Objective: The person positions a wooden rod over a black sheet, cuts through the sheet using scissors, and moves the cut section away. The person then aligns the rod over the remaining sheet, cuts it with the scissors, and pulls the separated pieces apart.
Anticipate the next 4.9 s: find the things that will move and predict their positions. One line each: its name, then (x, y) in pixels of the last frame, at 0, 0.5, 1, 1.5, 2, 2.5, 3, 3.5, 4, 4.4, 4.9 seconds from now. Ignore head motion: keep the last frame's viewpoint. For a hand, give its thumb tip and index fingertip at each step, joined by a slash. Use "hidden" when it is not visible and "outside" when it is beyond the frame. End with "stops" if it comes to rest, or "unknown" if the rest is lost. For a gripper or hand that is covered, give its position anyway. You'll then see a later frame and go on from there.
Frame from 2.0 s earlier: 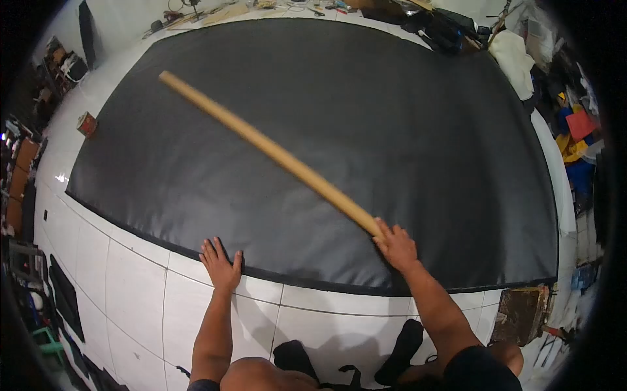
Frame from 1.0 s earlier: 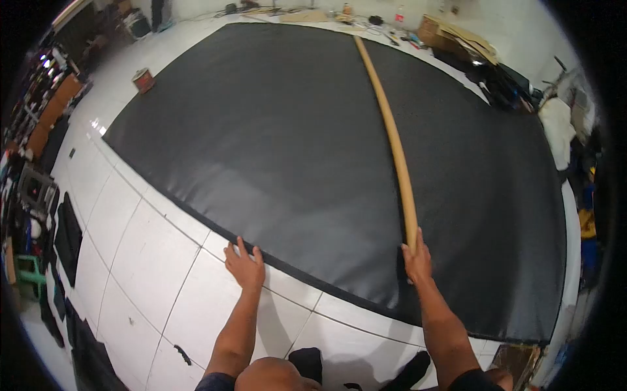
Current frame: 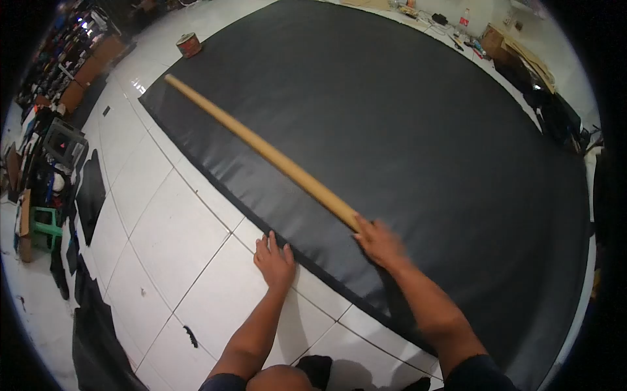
long tan rod: (269, 153) (380, 75) (473, 200) (540, 262) (402, 223) (254, 297) (263, 305) stops
large black-handled scissors: hidden hidden hidden hidden hidden hidden outside outside outside outside (486, 389)
black leatherette sheet: (382, 142) (382, 142) (382, 142) (382, 142) (382, 142) (382, 142) (382, 142) (382, 142) (382, 142) (382, 142) (506, 314)
left hand: (287, 247)/(271, 234) (288, 246)/(271, 233) (292, 251)/(272, 235) (317, 254)/(306, 249) (309, 260)/(312, 259) (294, 308)/(279, 304) (277, 251)/(268, 234) (431, 351)/(446, 333) (430, 358)/(439, 350) (434, 358)/(439, 352) (439, 359)/(446, 352)
right hand: (356, 237)/(357, 212) (394, 124)/(404, 107) (465, 345)/(481, 328) (485, 345)/(503, 333) (430, 368)/(445, 346) (398, 384)/(399, 363) outside outside outside outside outside

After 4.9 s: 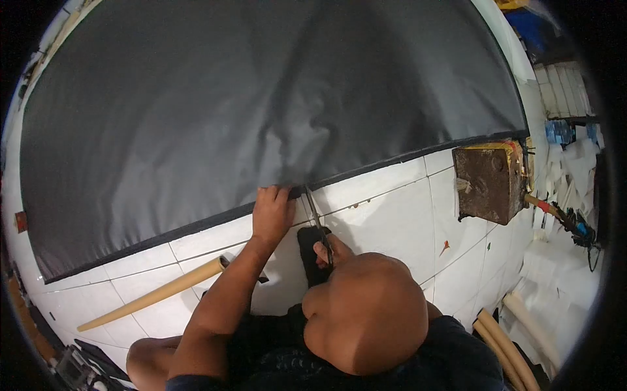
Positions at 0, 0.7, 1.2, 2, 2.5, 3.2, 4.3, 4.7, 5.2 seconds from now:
large black-handled scissors: (318, 225) (315, 228) (305, 210) (298, 188) (294, 167) (280, 123) (260, 58) (253, 31) (245, 10)
left hand: (290, 203)/(289, 190) (294, 196)/(293, 190) (291, 200)/(292, 197) (292, 220)/(287, 195) (290, 223)/(286, 198) (289, 224)/(285, 196) (304, 219)/(303, 188) (301, 217)/(304, 190) (301, 214)/(305, 191)
right hand: (320, 325)/(319, 307) (310, 317)/(319, 285) (314, 275)/(325, 274) (295, 205)/(301, 216) (288, 187)/(297, 198) (273, 139)/(285, 156) (253, 67)/(264, 84) (244, 37)/(258, 53) (234, 14)/(244, 28)

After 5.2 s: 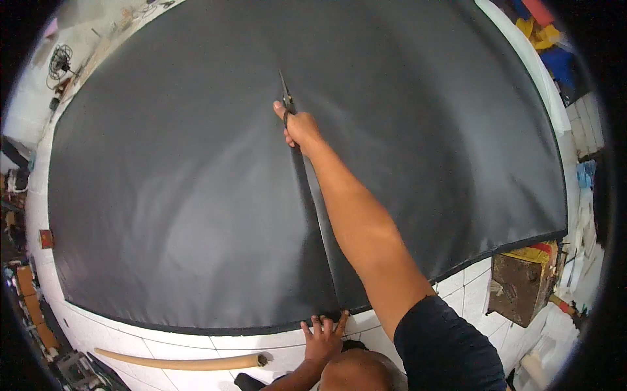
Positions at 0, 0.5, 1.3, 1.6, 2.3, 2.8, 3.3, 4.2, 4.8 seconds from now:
large black-handled scissors: (287, 101) (284, 83) (276, 57) (262, 11) outside outside outside outside outside
left hand: (338, 332)/(346, 313) (302, 184)/(277, 157) (301, 163)/(277, 137) (302, 163)/(278, 138) (292, 140)/(271, 128) (247, 29)/(234, 24) (247, 30)/(234, 25) unknown
right hand: (274, 106)/(288, 126) (274, 99)/(285, 118) (275, 96)/(283, 114) (263, 47)/(273, 60) (253, 16)/(263, 27) (255, 16)/(263, 26) outside/(256, 6) outside outside

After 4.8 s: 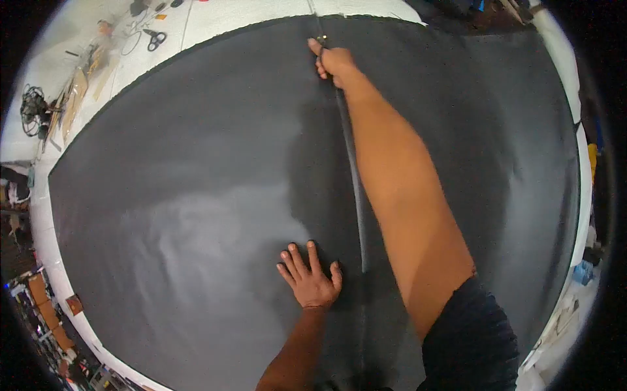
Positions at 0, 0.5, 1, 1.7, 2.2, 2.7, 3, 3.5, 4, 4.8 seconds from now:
large black-handled scissors: (321, 39) (425, 226) (433, 317) (427, 374) outside stops
black leatherette sheet: (328, 195) (328, 195) (328, 195) (328, 195) (328, 195) outside (450, 375) hidden hidden hidden
left hand: (331, 262)/(307, 243) (331, 263)/(308, 243) (342, 261)/(314, 243) outside outside outside outside outside unknown
right hand: (308, 52)/(312, 61) (416, 259)/(422, 252) (421, 339)/(438, 335) outside outside outside outside unknown

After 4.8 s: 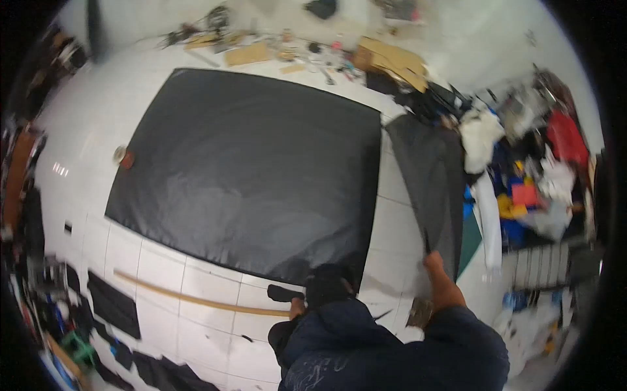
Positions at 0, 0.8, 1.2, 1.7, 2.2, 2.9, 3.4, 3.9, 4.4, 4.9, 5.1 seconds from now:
black leatherette sheet: (433, 176) (271, 161) (169, 141) (138, 117) (125, 105) (145, 133) (148, 147) (150, 132) (152, 119) (150, 124) (162, 137)
left hand: (236, 383)/(235, 383) (79, 285)/(82, 285) (43, 222)/(45, 222) (51, 139)/(53, 137) (80, 103)/(83, 103) (122, 105)/(127, 104) (147, 114)/(153, 110) (153, 99)/(157, 91) (162, 76)/(168, 73) (160, 89)/(162, 87) (150, 109)/(153, 114)
right hand: (426, 260)/(430, 259) (220, 174)/(230, 176) (142, 171)/(150, 172) (112, 149)/(114, 152) (85, 138)/(86, 140) (91, 171)/(93, 171) (110, 188)/(112, 189) (109, 193)/(111, 195) (111, 197)/(113, 199) (110, 174)/(110, 177) (115, 149)/(117, 154)

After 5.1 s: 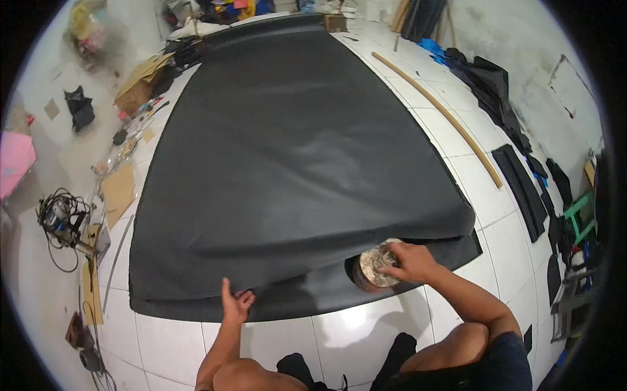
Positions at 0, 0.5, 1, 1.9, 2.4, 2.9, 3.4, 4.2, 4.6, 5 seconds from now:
black leatherette sheet: (289, 156) (320, 181) (330, 183) (372, 187) (378, 190) (368, 197) (368, 196) (332, 236) (287, 230) (263, 228)
rusty red canister weight: (378, 266) (377, 294) (370, 346) stops
left hand: (225, 279)/(236, 285) (247, 281)/(252, 286) (247, 287)/(251, 293) (221, 294)/(222, 294) (234, 307)/(238, 309) (219, 308)/(222, 311) (221, 309)/(222, 310) (229, 310)/(231, 315) stops
right hand: (387, 266)/(392, 250) (383, 303)/(392, 294) (374, 354)/(374, 340) (473, 230)/(481, 235) (475, 247)/(478, 252) (477, 248)/(481, 251) (477, 249)/(479, 252) (406, 289)/(406, 279) stops

